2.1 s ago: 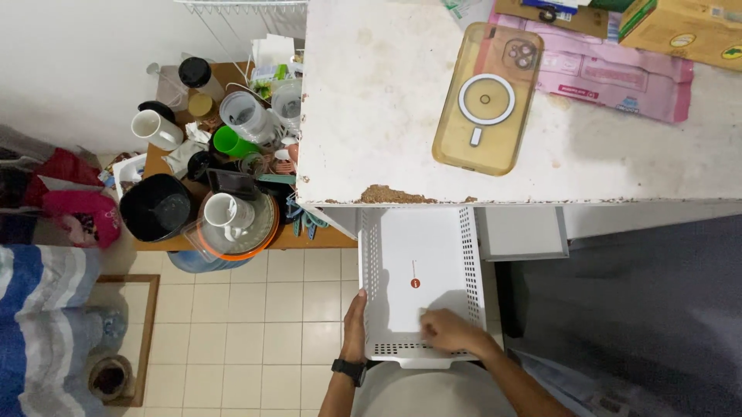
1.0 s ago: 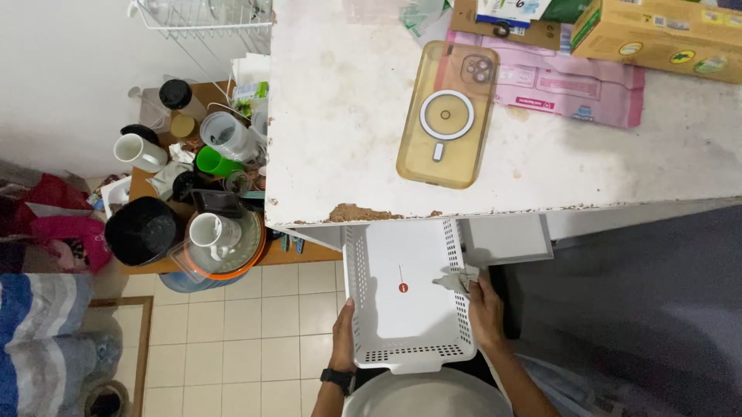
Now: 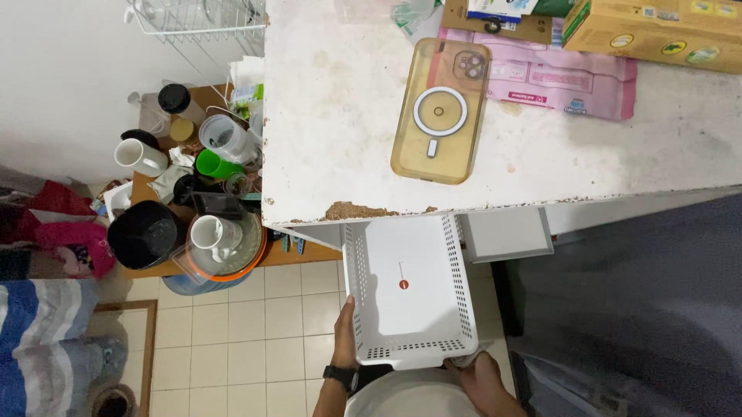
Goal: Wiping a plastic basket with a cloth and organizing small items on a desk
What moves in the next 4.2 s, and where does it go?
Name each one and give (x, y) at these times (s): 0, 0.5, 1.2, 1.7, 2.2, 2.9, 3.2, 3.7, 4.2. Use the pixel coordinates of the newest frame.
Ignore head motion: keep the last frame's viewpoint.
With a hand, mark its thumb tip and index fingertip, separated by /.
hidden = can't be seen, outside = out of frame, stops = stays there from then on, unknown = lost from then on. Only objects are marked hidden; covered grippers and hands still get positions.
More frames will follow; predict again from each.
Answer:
white perforated plastic basket: (407, 285) (407, 279) (414, 272) (412, 275) (403, 269) (411, 273) (411, 290) (406, 272) (404, 259)
grayish-white wiping cloth: (464, 359) (402, 360) (418, 361) (408, 362) (389, 350) (344, 323) (339, 274) (347, 335) (340, 308)
left hand: (350, 298)/(356, 293) (350, 290)/(363, 284) (355, 286)/(373, 282) (342, 294)/(373, 286) (404, 346)/(410, 345) (351, 329)/(353, 323) (348, 283)/(349, 284) (364, 346)/(367, 338) (348, 316)/(353, 313)
right hand: (448, 365)/(455, 343) (389, 363)/(388, 334) (487, 324)/(429, 336) (423, 340)/(422, 326) (412, 332)/(411, 327) (420, 338)/(418, 337) (425, 359)/(429, 353) (418, 334)/(418, 336) (411, 317)/(408, 317)

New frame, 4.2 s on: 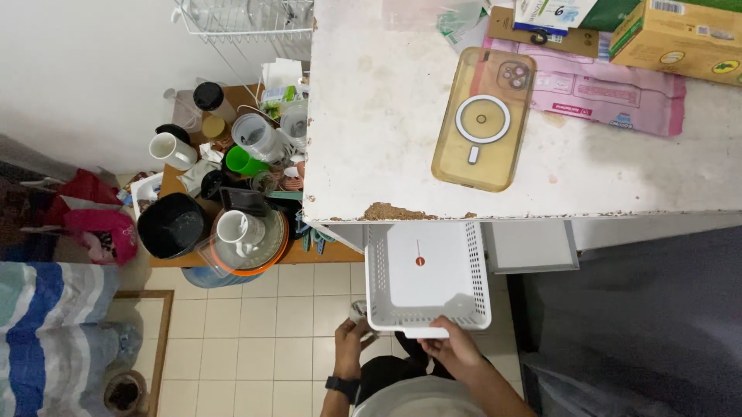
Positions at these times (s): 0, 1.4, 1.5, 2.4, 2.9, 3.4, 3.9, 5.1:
white perforated plastic basket: (425, 266) (427, 251) (429, 251) (425, 250) stops
grayish-white wiping cloth: (359, 312) (452, 301) (453, 303) (390, 285) (388, 277) (411, 276) (459, 250) (382, 282)
left hand: (367, 320)/(372, 317) (376, 293)/(385, 285) (377, 294)/(386, 288) (367, 273)/(384, 278) (369, 276)/(379, 281) (370, 278)/(388, 275) (368, 279)/(383, 275) (365, 280)/(381, 278)
right hand: (430, 325)/(427, 325) (467, 315)/(450, 302) (466, 309)/(453, 295) (405, 293)/(403, 293) (390, 287)/(389, 288) (406, 286)/(393, 284) (464, 272)/(459, 258) (387, 282)/(385, 284)

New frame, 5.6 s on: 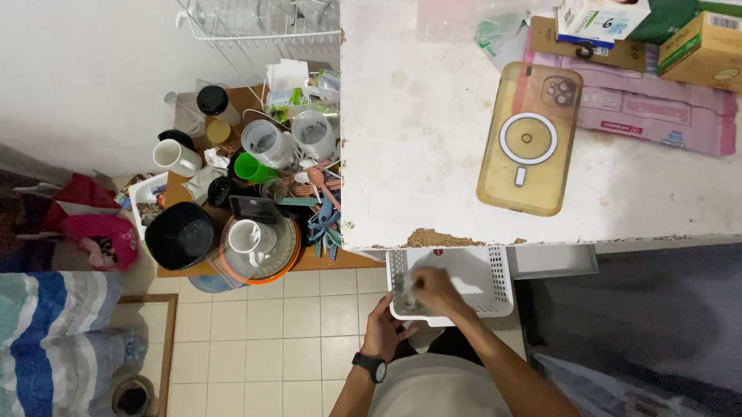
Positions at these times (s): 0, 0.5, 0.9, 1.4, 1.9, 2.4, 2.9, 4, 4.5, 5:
white perforated plastic basket: (449, 262) (444, 266) (434, 266) (445, 265) (443, 266) (443, 257) (437, 251) (424, 267) stops
grayish-white wiping cloth: (408, 290) (451, 276) (485, 265) (463, 269) (443, 307) (456, 324) (453, 318) (351, 337) (264, 296) (260, 294)
left hand: (392, 295)/(401, 294) (394, 295)/(402, 290) (394, 294)/(401, 290) (393, 295)/(401, 291) (390, 294)/(399, 292) (387, 273)/(398, 268) (388, 288)/(398, 279) (345, 326)/(337, 334) (206, 272)/(203, 283) (199, 259)/(209, 277)
right hand: (412, 296)/(407, 290) (459, 273)/(473, 256) (439, 265)/(433, 247) (456, 280)/(463, 283) (448, 309)/(447, 311) (462, 316)/(458, 313) (461, 317)/(454, 310) (355, 328)/(357, 329) (269, 293)/(274, 299) (263, 293)/(269, 298)

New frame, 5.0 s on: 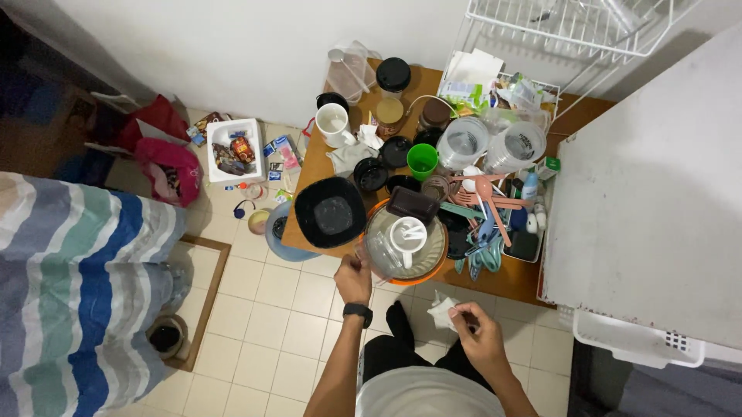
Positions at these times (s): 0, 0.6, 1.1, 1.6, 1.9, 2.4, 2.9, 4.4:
grayish-white wiping cloth: (443, 312) (439, 292) (448, 298) (485, 312) (500, 311) (511, 305) (525, 323) (544, 322)
small clear rectangular plastic container: (378, 256) (381, 292) (436, 287) (497, 302) (511, 304) (529, 320) (525, 313) (510, 311)
left hand: (361, 249)/(361, 268) (366, 287)/(363, 296) (431, 277)/(439, 259) (478, 279)/(510, 279) (498, 288)/(527, 286) (511, 290)/(542, 309) (510, 288)/(539, 280) (500, 295)/(492, 318)
right hand: (452, 313)/(451, 318) (458, 307)/(457, 304) (454, 332)/(450, 330) (484, 343)/(478, 342) (500, 347)/(489, 326) (513, 327)/(505, 309) (521, 359)/(507, 348) (548, 313)/(530, 306)

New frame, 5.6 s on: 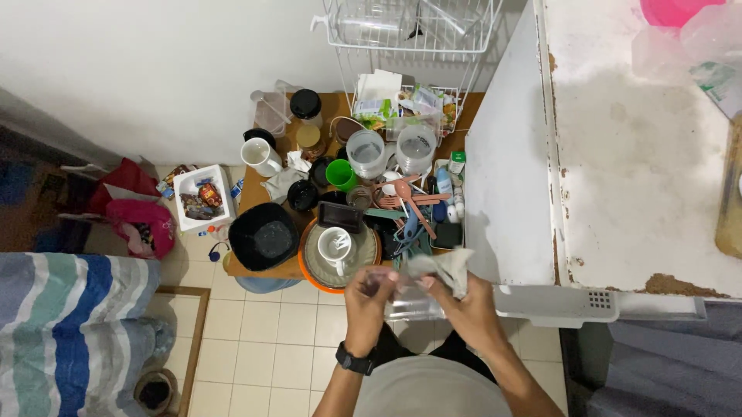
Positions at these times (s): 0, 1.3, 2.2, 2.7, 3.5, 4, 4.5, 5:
grayish-white wiping cloth: (446, 271) (411, 264) (388, 291) (413, 263) (416, 264) (403, 273) (400, 267) (398, 267)
small clear rectangular plastic container: (408, 294) (400, 312) (395, 294) (399, 301) (393, 297) (403, 315) (395, 301) (395, 303)
left hand: (397, 276)/(393, 275) (384, 282)/(414, 273) (368, 274)/(384, 270) (384, 274)/(401, 275) (408, 300)/(417, 296) (391, 283)/(408, 271) (385, 274)/(403, 270) (382, 276)/(400, 264)
right hand: (428, 286)/(428, 275) (405, 283)/(409, 257) (399, 324)/(388, 292) (413, 286)/(401, 272) (396, 323)/(383, 296) (403, 281)/(402, 268) (398, 297)/(395, 279) (403, 285)/(400, 256)

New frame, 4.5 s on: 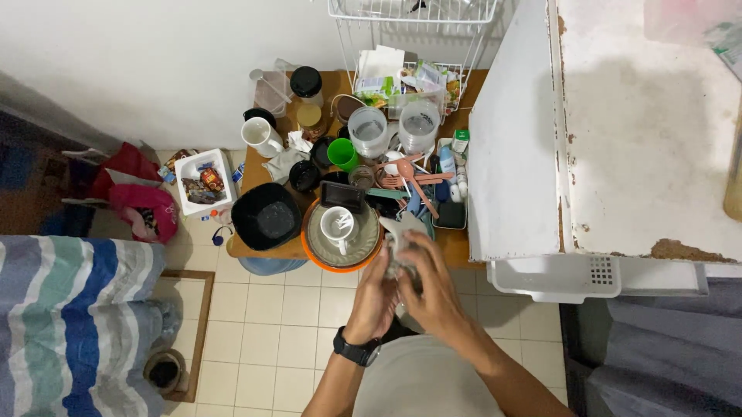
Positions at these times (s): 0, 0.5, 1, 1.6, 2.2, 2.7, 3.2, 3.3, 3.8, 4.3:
grayish-white wiping cloth: (402, 241) (400, 241) (428, 245) (407, 265) (429, 257) (395, 281) (401, 257) (400, 257) (395, 257) (395, 266)
small clear rectangular plastic container: (398, 275) (398, 277) (387, 247) (386, 245) (400, 264) (396, 255) (391, 288) (390, 295) (397, 290) (399, 299)
left hand: (388, 247)/(406, 244) (385, 250)/(403, 239) (360, 243)/(375, 230) (360, 244)/(378, 234) (367, 253)/(386, 245) (367, 250)/(410, 242) (379, 255)/(410, 250) (375, 253)/(406, 251) (380, 249)/(413, 249) (382, 250)/(417, 251)
right hand: (401, 271)/(398, 253) (406, 258)/(402, 230) (439, 253)/(436, 243) (404, 283)/(404, 274) (438, 258)/(431, 245) (394, 301)/(383, 290) (397, 290)/(387, 256) (398, 295)/(393, 262) (411, 275)/(401, 259) (401, 283)/(391, 267)

